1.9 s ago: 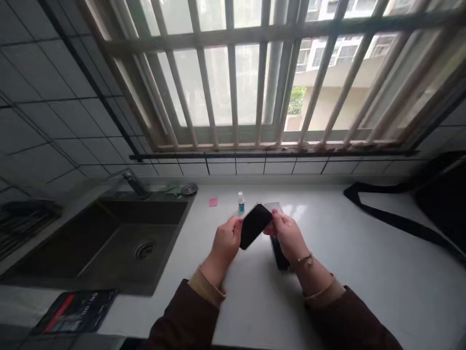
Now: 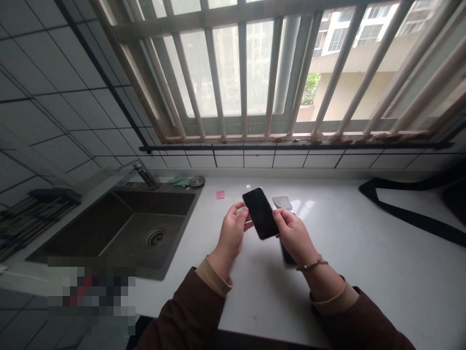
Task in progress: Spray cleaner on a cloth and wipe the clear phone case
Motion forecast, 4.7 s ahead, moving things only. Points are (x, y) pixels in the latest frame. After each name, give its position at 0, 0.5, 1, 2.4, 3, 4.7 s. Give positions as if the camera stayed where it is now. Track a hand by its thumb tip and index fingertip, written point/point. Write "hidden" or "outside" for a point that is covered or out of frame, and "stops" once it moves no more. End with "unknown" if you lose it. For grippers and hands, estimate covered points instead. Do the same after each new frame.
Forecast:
black phone with silver edge: hidden (262, 216) (276, 220) hidden hidden (289, 234)
clear phone case: (261, 213) (261, 217) (259, 219) (260, 216) (261, 216) (234, 234)
left hand: (248, 207)/(248, 207) (239, 202)/(250, 209) (238, 202)/(248, 210) (237, 202)/(253, 208) (239, 202)/(256, 209) (236, 208)/(236, 211)
right hand: (272, 211)/(269, 219) (277, 210)/(273, 221) (275, 214)/(272, 221) (270, 221)/(271, 223) (272, 221)/(272, 221) (279, 211)/(290, 202)

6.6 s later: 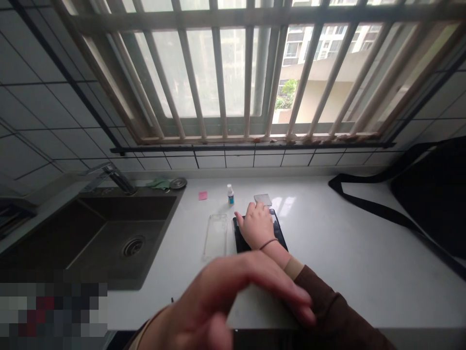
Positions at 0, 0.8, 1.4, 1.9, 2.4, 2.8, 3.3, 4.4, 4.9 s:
large dark phone: (277, 231) (270, 224) (265, 214) (245, 207) (240, 214) (241, 213) (242, 213) (244, 216) (246, 219)
black-rimmed phone case: (277, 231) (270, 224) (265, 214) (245, 207) (240, 214) (241, 213) (242, 213) (244, 216) (246, 216)
left hand: (217, 319)/(292, 288) (255, 261)/(258, 227) (261, 266)/(260, 224) (239, 208)/(245, 211) (243, 216)/(242, 223) (240, 216)/(234, 226) (240, 216)/(235, 226) (241, 222)/(238, 226) (244, 230)/(237, 231)
right hand: (238, 213)/(250, 211) (265, 206)/(274, 202) (271, 197)/(279, 193) (276, 192)/(270, 198) (268, 196)/(259, 204) (266, 197)/(264, 213) (265, 197)/(262, 211) (260, 201)/(254, 213) (262, 197)/(256, 212)

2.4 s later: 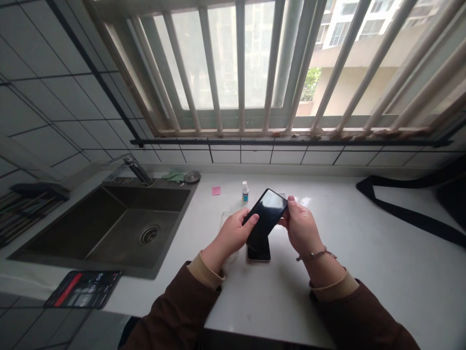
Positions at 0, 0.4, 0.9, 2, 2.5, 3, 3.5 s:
large dark phone: (264, 218) (264, 217) (266, 217) (269, 221) (270, 224) (251, 199) (271, 204)
black-rimmed phone case: (264, 218) (264, 217) (266, 217) (269, 221) (270, 221) (251, 199) (271, 204)
left hand: (261, 217)/(258, 223) (257, 216)/(249, 226) (257, 216)/(250, 226) (258, 223)/(254, 226) (261, 231)/(252, 232) (241, 202)/(240, 207) (262, 225)/(265, 213)
right hand: (289, 197)/(278, 205) (287, 198)/(283, 214) (286, 198)/(282, 213) (281, 201)/(273, 214) (282, 198)/(274, 213) (277, 201)/(272, 200) (270, 208)/(271, 198)

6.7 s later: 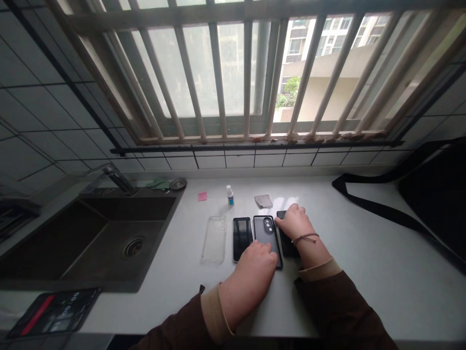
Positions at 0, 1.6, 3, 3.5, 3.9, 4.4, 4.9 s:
small spray bottle: (229, 196) (229, 196) (240, 227) (227, 217) (235, 220) (242, 232) (268, 192)
small clear bottle cap: (229, 188) (229, 188) (248, 222) (291, 200) (303, 210) (299, 213) (299, 213)
right hand: (279, 218)/(290, 211) (279, 219)/(289, 216) (249, 219)/(250, 222) (287, 196)/(290, 197) (303, 210)/(307, 212) (248, 215)/(237, 215) (262, 194)/(266, 197)

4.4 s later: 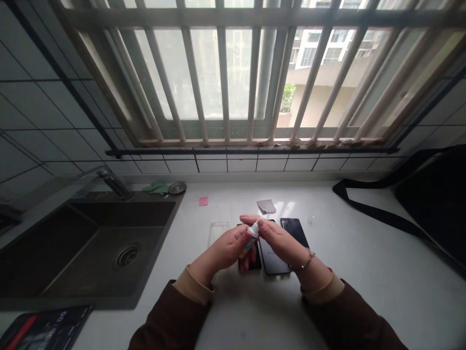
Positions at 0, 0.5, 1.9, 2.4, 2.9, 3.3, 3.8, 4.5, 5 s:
small spray bottle: (250, 239) (273, 197) (273, 228) (276, 218) (277, 219) (271, 229) (276, 228) (259, 230) (261, 231)
small grey cloth: (266, 206) (266, 206) (240, 220) (235, 214) (236, 218) (238, 219) (239, 221) (240, 220) (243, 225)
left hand: (253, 233)/(258, 242) (255, 233)/(255, 239) (241, 214)/(244, 215) (234, 211)/(238, 210) (233, 212)/(241, 211) (234, 212)/(240, 214) (235, 213)/(241, 210) (235, 215)/(238, 215) (240, 218)/(243, 217)
right hand: (258, 222)/(244, 221) (267, 198)/(271, 202) (273, 210)/(269, 215) (268, 215)/(264, 201) (270, 218)/(273, 201) (270, 214)/(267, 205) (275, 214)/(260, 204) (252, 225)/(249, 215) (252, 228)/(248, 222)

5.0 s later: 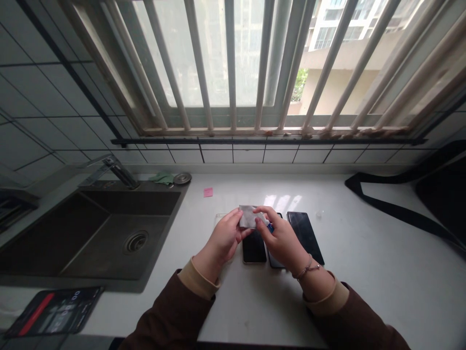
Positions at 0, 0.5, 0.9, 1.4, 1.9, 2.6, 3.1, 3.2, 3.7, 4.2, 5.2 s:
clear phone case: (224, 239) (224, 239) (224, 239) (224, 239) (224, 239) (224, 239) (224, 239) (224, 239) (224, 239) (231, 227) (250, 229)
small spray bottle: (267, 224) (269, 223) (271, 222) (273, 221) (280, 209) (272, 187) stops
small grey cloth: (248, 217) (249, 216) (249, 216) (248, 216) (245, 217) (243, 216) (246, 214) (247, 216) (257, 214) (250, 224) (270, 202)
left hand: (245, 210)/(249, 210) (244, 210)/(248, 210) (242, 209)/(247, 208) (238, 208)/(247, 208) (237, 207)/(245, 209) (236, 207)/(240, 208) (241, 206)/(243, 207) (242, 206)/(246, 207) (217, 212)/(213, 219) (222, 215)/(222, 218) (237, 204)/(252, 205)
right hand: (257, 221)/(253, 214) (260, 219)/(256, 212) (261, 219)/(257, 210) (265, 217)/(261, 209) (274, 204)/(273, 209) (267, 190)/(270, 182) (254, 206)/(252, 208) (255, 207)/(249, 215) (266, 203)/(262, 211) (256, 212)/(256, 222) (274, 203)/(270, 201)

